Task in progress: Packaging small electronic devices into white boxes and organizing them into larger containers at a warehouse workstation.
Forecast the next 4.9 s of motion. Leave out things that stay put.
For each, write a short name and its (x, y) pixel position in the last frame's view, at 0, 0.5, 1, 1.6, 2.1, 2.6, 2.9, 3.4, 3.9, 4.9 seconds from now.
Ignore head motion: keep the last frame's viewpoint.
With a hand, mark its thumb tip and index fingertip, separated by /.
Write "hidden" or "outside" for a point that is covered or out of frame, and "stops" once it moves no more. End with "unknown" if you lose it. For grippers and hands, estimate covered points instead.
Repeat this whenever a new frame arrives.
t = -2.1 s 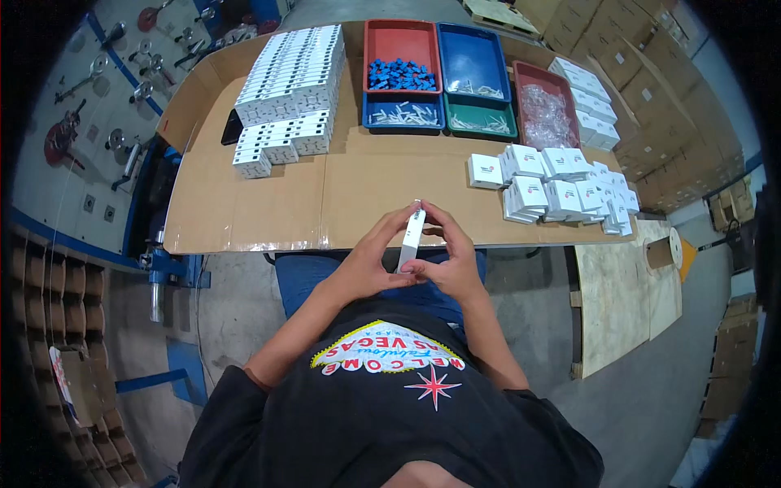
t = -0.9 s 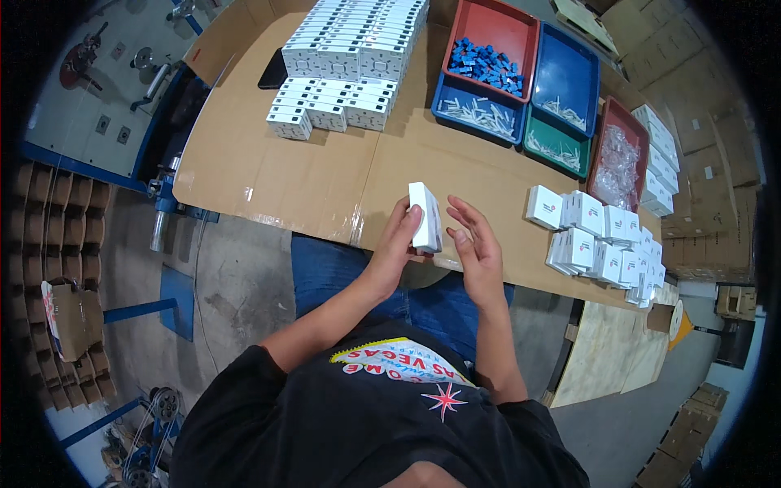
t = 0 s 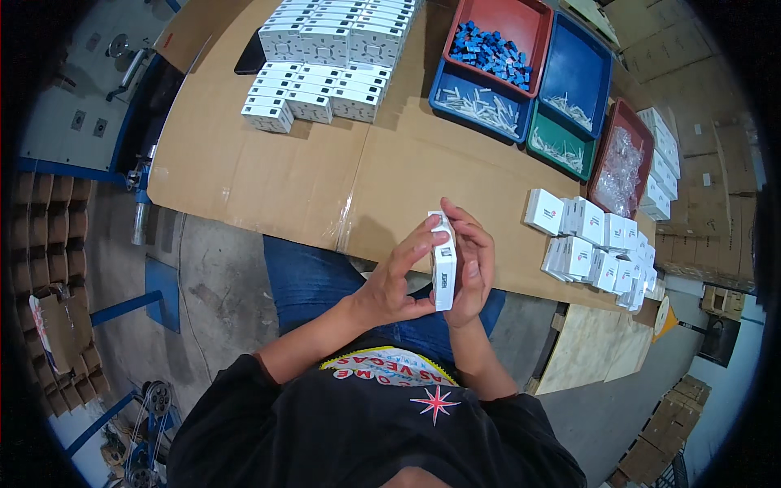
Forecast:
small white product box: (443, 261) (431, 261) (427, 277) (414, 283) (402, 288) (401, 287) (400, 266) (407, 257) (398, 249) (411, 245)
left hand: (446, 297)/(436, 248) (431, 301)/(436, 220) (405, 256)/(443, 246) (392, 242)/(426, 273) (386, 247)/(412, 283) (385, 245)/(424, 270) (375, 245)/(404, 223) (366, 222)/(405, 226) (365, 225)/(403, 221) (396, 254)/(407, 207)
right hand: (472, 262)/(456, 221) (449, 296)/(439, 263) (450, 285)/(428, 272) (422, 272)/(416, 269) (401, 269)/(403, 274) (402, 268)/(404, 269) (437, 242)/(447, 223) (405, 268)/(426, 227) (412, 273)/(429, 240) (397, 270)/(428, 223)

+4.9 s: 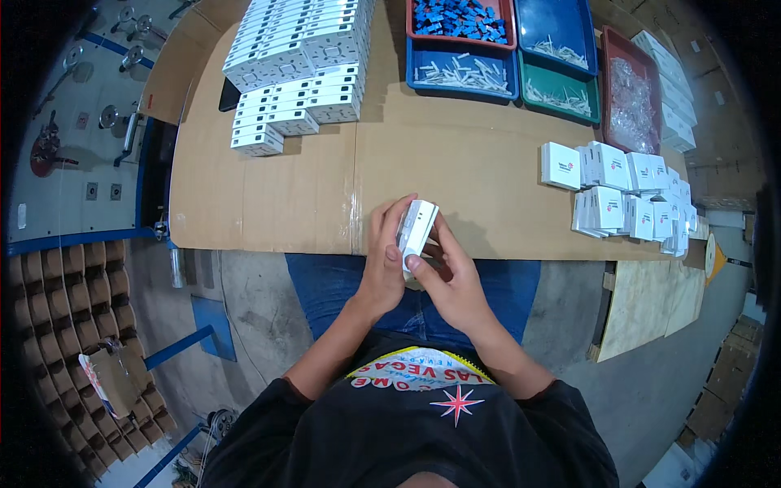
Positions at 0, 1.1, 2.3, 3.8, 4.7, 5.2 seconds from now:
small white product box: (416, 233) (408, 241) (403, 240) (386, 240) (371, 249) (352, 262)
left hand: (393, 246)/(406, 195) (364, 229)/(421, 209) (389, 256)/(398, 207) (349, 207)/(395, 222) (361, 218)/(377, 225) (343, 204)/(357, 232)
right hand: (406, 261)/(432, 206) (409, 262)/(422, 217) (405, 275)/(413, 224) (387, 277)/(384, 241) (385, 285)/(377, 257) (376, 294)/(362, 276)

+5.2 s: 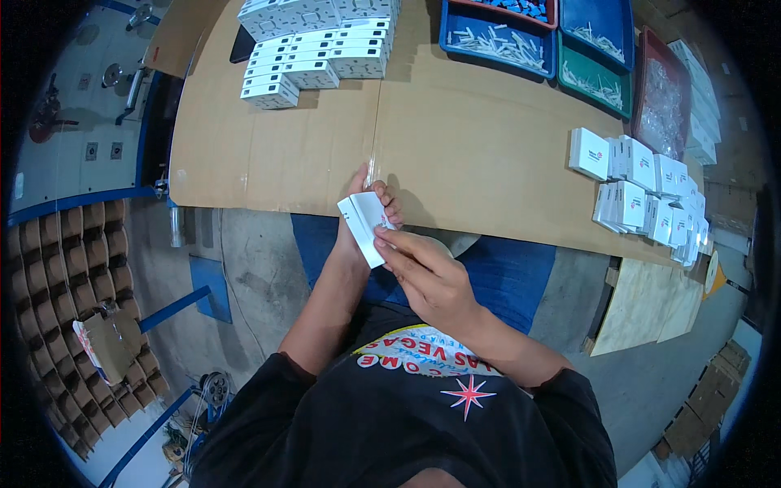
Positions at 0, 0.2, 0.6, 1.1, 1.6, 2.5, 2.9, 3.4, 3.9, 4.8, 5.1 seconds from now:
small white product box: (367, 228) (367, 231) (365, 232) (401, 238) (404, 218) (399, 217) (409, 215) (421, 227) (414, 245) (412, 239) (414, 238)
left hand: (360, 165)/(374, 196) (366, 173)/(371, 201) (357, 169)/(366, 199) (359, 163)/(399, 158) (374, 236)/(406, 164) (356, 210)/(403, 160) (370, 175)/(415, 185) (431, 281)/(406, 171) (420, 290)/(417, 204) (406, 277)/(413, 199) (408, 272)/(415, 201)
right hand: (392, 266)/(380, 244) (395, 268)/(380, 246) (386, 280)/(379, 252) (396, 277)/(413, 196) (410, 256)/(423, 181) (407, 270)/(414, 192) (404, 257)/(424, 184) (414, 247)/(428, 188) (426, 232)/(428, 207) (414, 246)/(418, 200) (412, 250)/(418, 201)

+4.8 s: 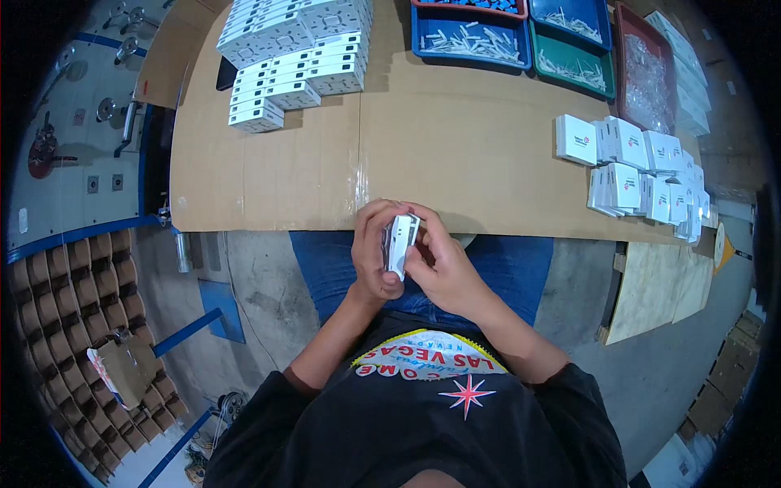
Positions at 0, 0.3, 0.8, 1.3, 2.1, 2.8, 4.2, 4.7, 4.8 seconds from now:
small white product box: (400, 245) (402, 245) (398, 239) (417, 239) (422, 226) (416, 237) (410, 231) stops
left hand: (393, 283)/(398, 207) (395, 278)/(400, 208) (385, 260)/(396, 201) (371, 191)/(422, 185) (436, 257)/(426, 191) (439, 262)/(411, 203) (433, 291)/(398, 185) (429, 277)/(386, 185) (431, 278)/(388, 189)
right hand: (404, 252)/(404, 207) (403, 256)/(405, 208) (400, 254)/(402, 200) (411, 268)/(406, 214) (431, 243)/(425, 201) (425, 262)/(421, 210) (415, 278)/(423, 193) (421, 265)/(422, 202) (421, 269)/(417, 206)

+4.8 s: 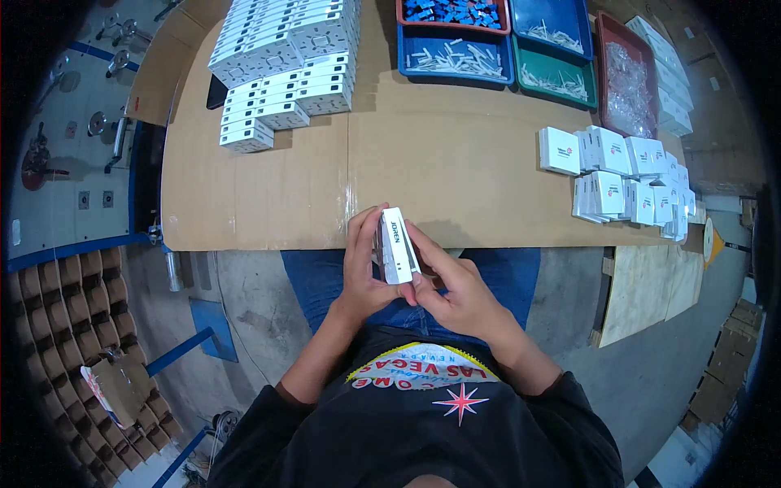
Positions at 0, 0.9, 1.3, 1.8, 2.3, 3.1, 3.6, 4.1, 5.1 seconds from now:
small white product box: (398, 245) (404, 272) (400, 272) (414, 254) (396, 241) (409, 250) (400, 246) (395, 260) (413, 242)
left hand: (422, 292)/(377, 206) (427, 302)/(404, 235) (426, 309)/(389, 235) (411, 311)/(389, 201) (415, 279)/(391, 194) (411, 292)/(414, 206) (387, 276)/(399, 197) (382, 287)/(405, 215) (423, 278)/(396, 196)
right hand: (412, 283)/(406, 223) (423, 272)/(416, 252) (420, 271)/(415, 252) (412, 305)/(417, 213) (413, 285)/(425, 206) (411, 286)/(416, 208) (406, 292)/(416, 206) (415, 248)/(424, 211) (418, 278)/(420, 223)

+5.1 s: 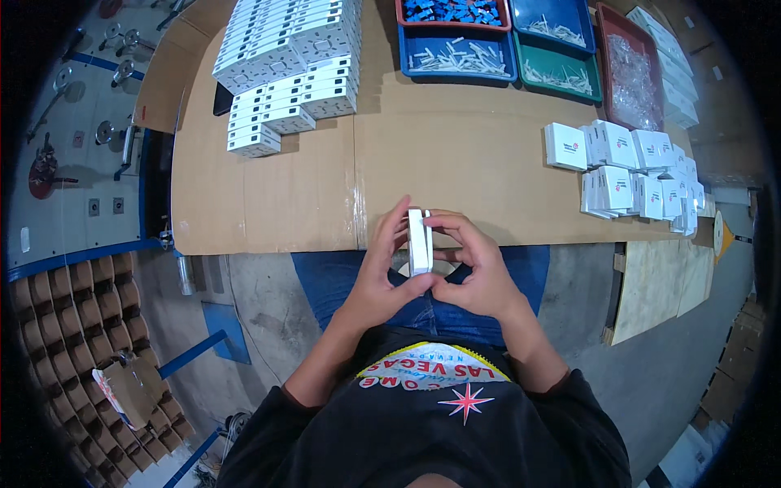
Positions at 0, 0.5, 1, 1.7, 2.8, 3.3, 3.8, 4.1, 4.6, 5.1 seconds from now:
small white product box: (420, 243) (416, 238) (413, 231) (406, 233) (427, 239) (427, 240) (436, 252) (444, 262) (417, 234) (421, 238)
left hand: (430, 278)/(403, 197) (434, 269)/(404, 201) (434, 256)/(398, 196) (409, 229)/(386, 189) (449, 288)/(397, 196) (412, 236)/(404, 195) (434, 254)/(439, 226) (440, 263)/(444, 232) (438, 266)/(403, 198) (439, 271)/(413, 206)
right hand: (426, 278)/(427, 223) (429, 275)/(421, 225) (424, 269)/(420, 207) (440, 253)/(435, 211) (466, 224)/(467, 230) (419, 289)/(427, 217) (422, 306)/(428, 237) (444, 307)/(437, 246) (437, 267)/(439, 228) (442, 271)/(435, 232)

